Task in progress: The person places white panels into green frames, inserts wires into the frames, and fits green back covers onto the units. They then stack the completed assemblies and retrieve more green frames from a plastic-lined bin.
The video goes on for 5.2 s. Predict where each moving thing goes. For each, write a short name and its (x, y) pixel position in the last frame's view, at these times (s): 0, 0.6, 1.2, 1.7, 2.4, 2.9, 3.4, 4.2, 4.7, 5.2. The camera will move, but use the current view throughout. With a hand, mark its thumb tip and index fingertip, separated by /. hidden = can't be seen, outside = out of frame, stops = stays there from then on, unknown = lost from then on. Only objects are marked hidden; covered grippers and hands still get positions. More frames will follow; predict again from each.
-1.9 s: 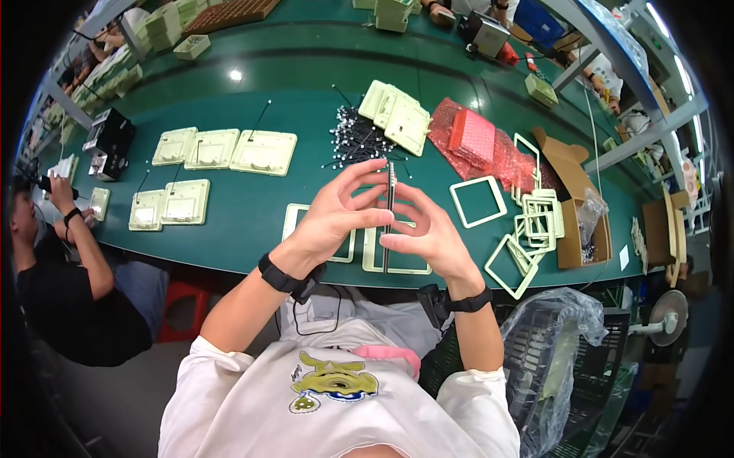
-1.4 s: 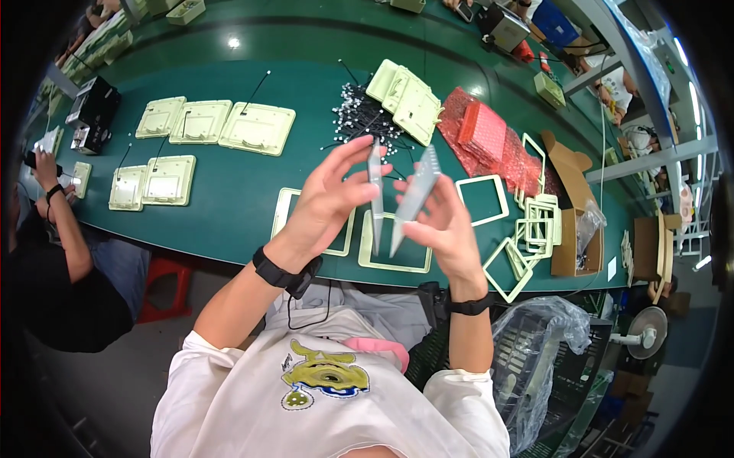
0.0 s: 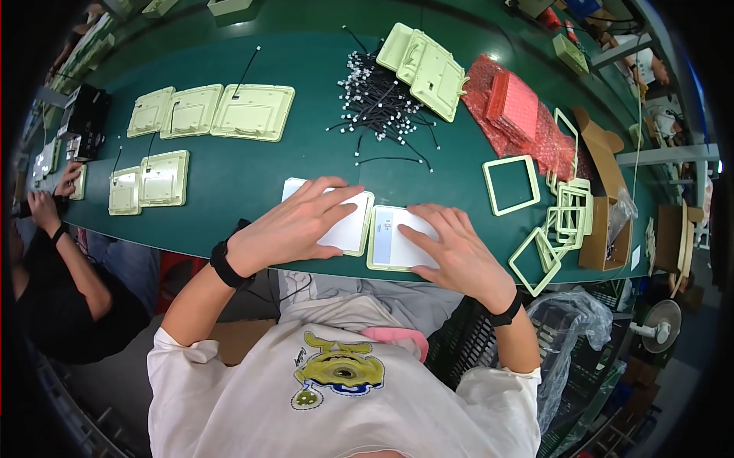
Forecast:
left hand: (329, 251)/(353, 210) (335, 250)/(359, 209) (349, 257)/(379, 227) (352, 255)/(381, 237) (353, 275)/(381, 238) (369, 278)/(382, 235) (368, 278)/(378, 241) (370, 277)/(389, 231) (368, 276)/(387, 231) (366, 277)/(386, 240)
right hand: (420, 271)/(405, 229) (411, 275)/(399, 228) (414, 276)/(400, 230) (416, 275)/(400, 233) (407, 271)/(399, 225) (400, 277)/(394, 223) (401, 271)/(395, 225) (440, 257)/(449, 230) (439, 257)/(451, 233) (436, 262)/(449, 237)

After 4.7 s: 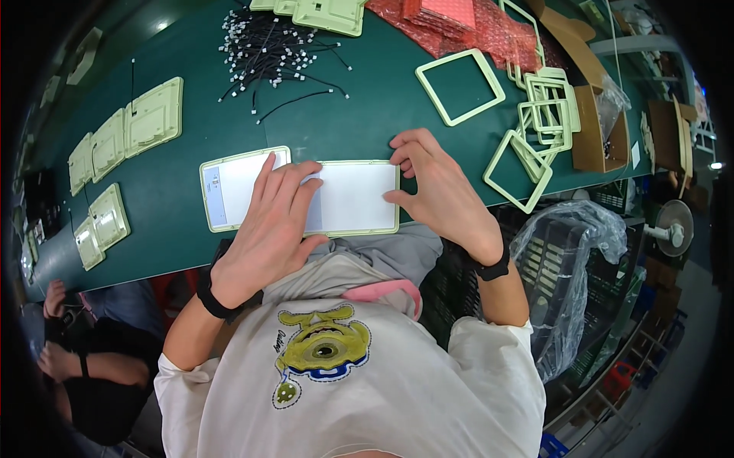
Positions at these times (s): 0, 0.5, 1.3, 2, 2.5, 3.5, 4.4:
left hand: (316, 238)/(318, 183) (315, 239)/(320, 193) (318, 235)/(341, 196) (312, 243)/(309, 195) (214, 212)/(193, 174) (218, 122)/(212, 112) (256, 64)/(254, 67)
right hand: (394, 193)/(399, 162) (392, 201)/(396, 167) (390, 211)/(399, 171) (372, 240)/(353, 198) (312, 221)/(278, 178) (349, 54)/(344, 43) (297, 7)/outside

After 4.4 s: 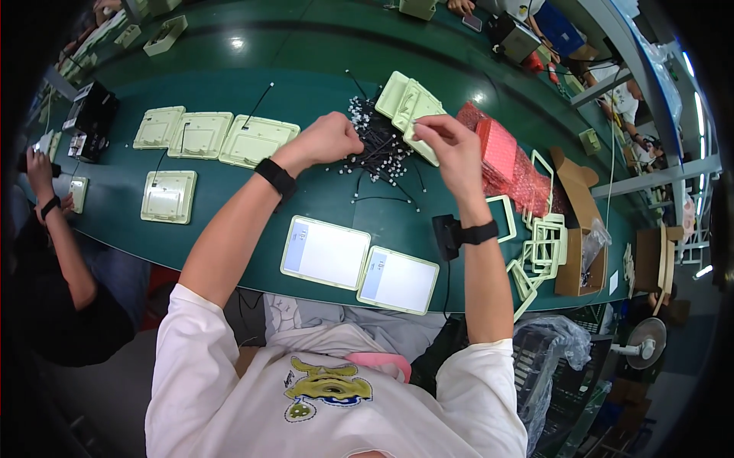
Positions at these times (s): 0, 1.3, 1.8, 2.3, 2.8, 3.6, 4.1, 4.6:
black wire: (358, 142) (281, 192) (289, 199) (294, 196) (289, 220) (295, 227) (289, 230) (290, 233)
black wire: (414, 128) (381, 264) (371, 262) (376, 255) (382, 248) (394, 249) (398, 248) (413, 246)
left hand: (356, 150)/(353, 152) (293, 228)/(297, 215) (302, 229)/(301, 224) (297, 228)/(301, 220) (300, 230)/(304, 223) (297, 229)/(298, 224) (288, 225)/(289, 220) (291, 222)/(295, 217)
right hand: (415, 131)/(415, 123) (395, 262)/(394, 259) (398, 260)/(399, 259) (398, 264)/(394, 264) (394, 266)/(390, 264) (395, 261)/(389, 262) (395, 262)/(389, 262) (384, 264)/(384, 264)

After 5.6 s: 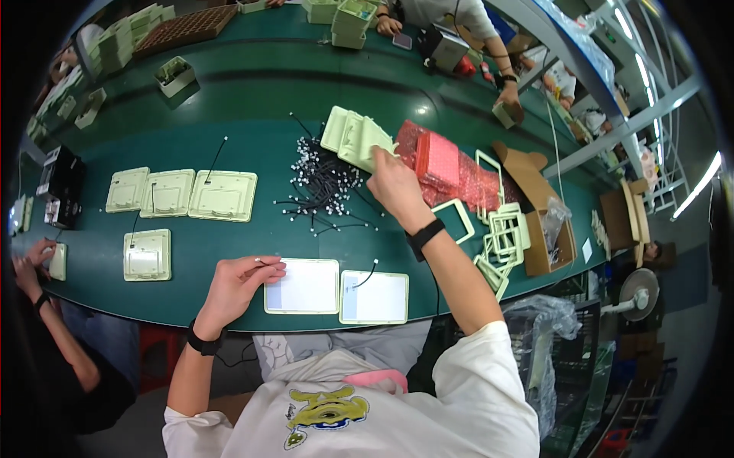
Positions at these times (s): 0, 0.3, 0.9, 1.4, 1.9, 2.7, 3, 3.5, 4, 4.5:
black wire: (268, 263) (270, 260) (269, 255) (269, 252) (284, 270) (284, 270) (284, 270) (229, 255) (190, 252) (145, 248)
green back cover: (374, 145) (403, 153) (275, 252) (307, 272) (301, 286) (306, 288) (306, 289) (264, 272) (162, 261) (167, 256)
green back cover: (352, 136) (352, 136) (352, 136) (352, 136) (352, 136) (352, 136) (352, 136) (352, 136) (352, 136) (369, 126)
left hand: (270, 267)/(279, 265) (278, 261)/(286, 260) (285, 254)/(289, 254) (273, 253)/(274, 246) (276, 288)/(282, 263) (279, 312)/(285, 262) (280, 312)/(287, 264) (233, 297)/(239, 248) (144, 293)/(144, 239) (340, 300)/(341, 272)
right hand: (373, 174)/(369, 148) (424, 134)/(425, 120) (295, 275)/(278, 269) (280, 306)/(263, 289) (319, 312)/(302, 275) (323, 313)/(305, 274) (324, 316)/(307, 277) (317, 322)/(294, 285) (361, 181)/(380, 159) (353, 137)/(380, 123)

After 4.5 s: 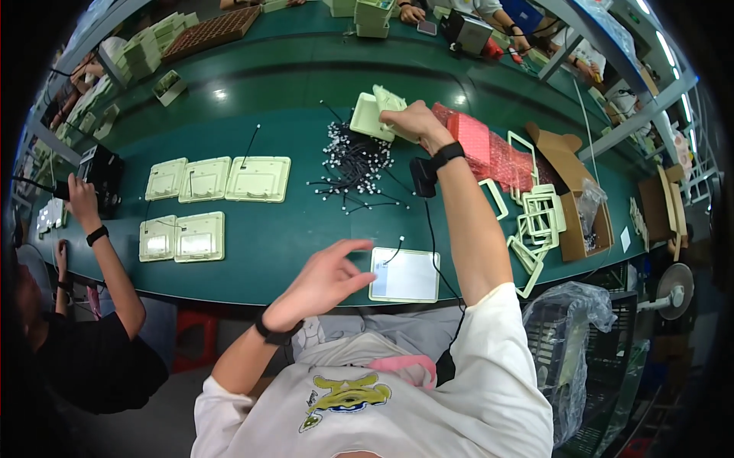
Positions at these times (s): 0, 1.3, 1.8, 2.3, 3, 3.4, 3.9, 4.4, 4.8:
white panel: (405, 275) hidden hidden hidden hidden (404, 259) (389, 255) (368, 260) (375, 265)
green frame: (405, 275) hidden hidden hidden hidden (402, 257) (385, 253) (365, 259) (373, 262)
black wire: (395, 253) (395, 253) (395, 253) (395, 253) (401, 256) (415, 220) (388, 216) (361, 213) (384, 220)
green back cover: (393, 112) (403, 274) (403, 276) (405, 277) (405, 270) (410, 237) (400, 235) (389, 233) (378, 231)
left hand: (365, 279)/(367, 252) (372, 291)/(381, 255) (371, 298)/(385, 258) unknown
right hand: (377, 124)/(405, 110) (425, 305)/(401, 264) (428, 307)/(408, 264) (428, 311)/(409, 266) (429, 291)/(409, 251) (432, 249)/(410, 248) (421, 259)/(402, 246) (401, 268)/(384, 255) (408, 281)/(397, 260)

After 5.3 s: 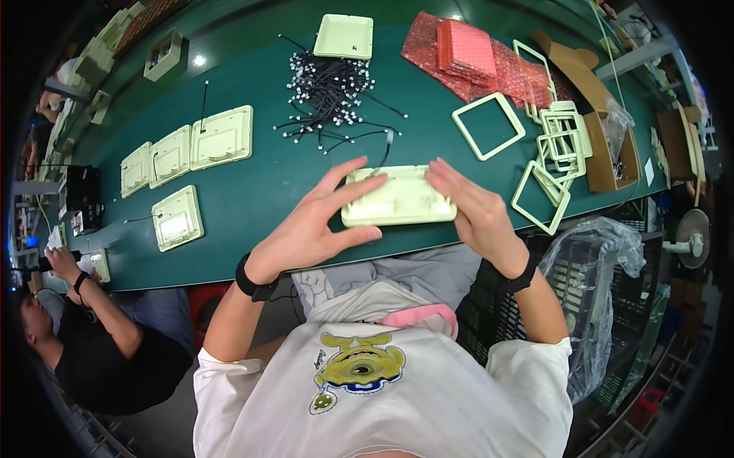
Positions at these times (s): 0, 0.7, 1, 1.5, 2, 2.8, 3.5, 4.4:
white panel: (371, 209) (381, 203) (386, 201) (386, 201) (386, 201) (376, 219) (436, 178) (426, 211)
green frame: (370, 206) (383, 203) (388, 201) (388, 201) (388, 201) (383, 218) (354, 193) (354, 193)
black wire: (385, 151) (379, 173) (379, 173) (379, 173) (355, 159) (407, 173) hidden hidden
green back cover: (398, 196) (398, 207) (401, 193) (340, 118) (275, 168) (299, 189) stops
left hand: (371, 229)/(377, 181) (372, 237)/(395, 182) (374, 216)/(394, 178) (311, 145)/(320, 134) (263, 193)/(263, 166) (370, 239)/(372, 171) (375, 236)/(375, 168) (446, 185)/(435, 137)
right hand: (449, 202)/(429, 178) (416, 232)/(406, 196) (421, 218)/(410, 176) (436, 215)/(438, 189) (360, 189)/(362, 180) (384, 192)/(380, 187) (447, 143)/(443, 135) (445, 164)/(412, 157)

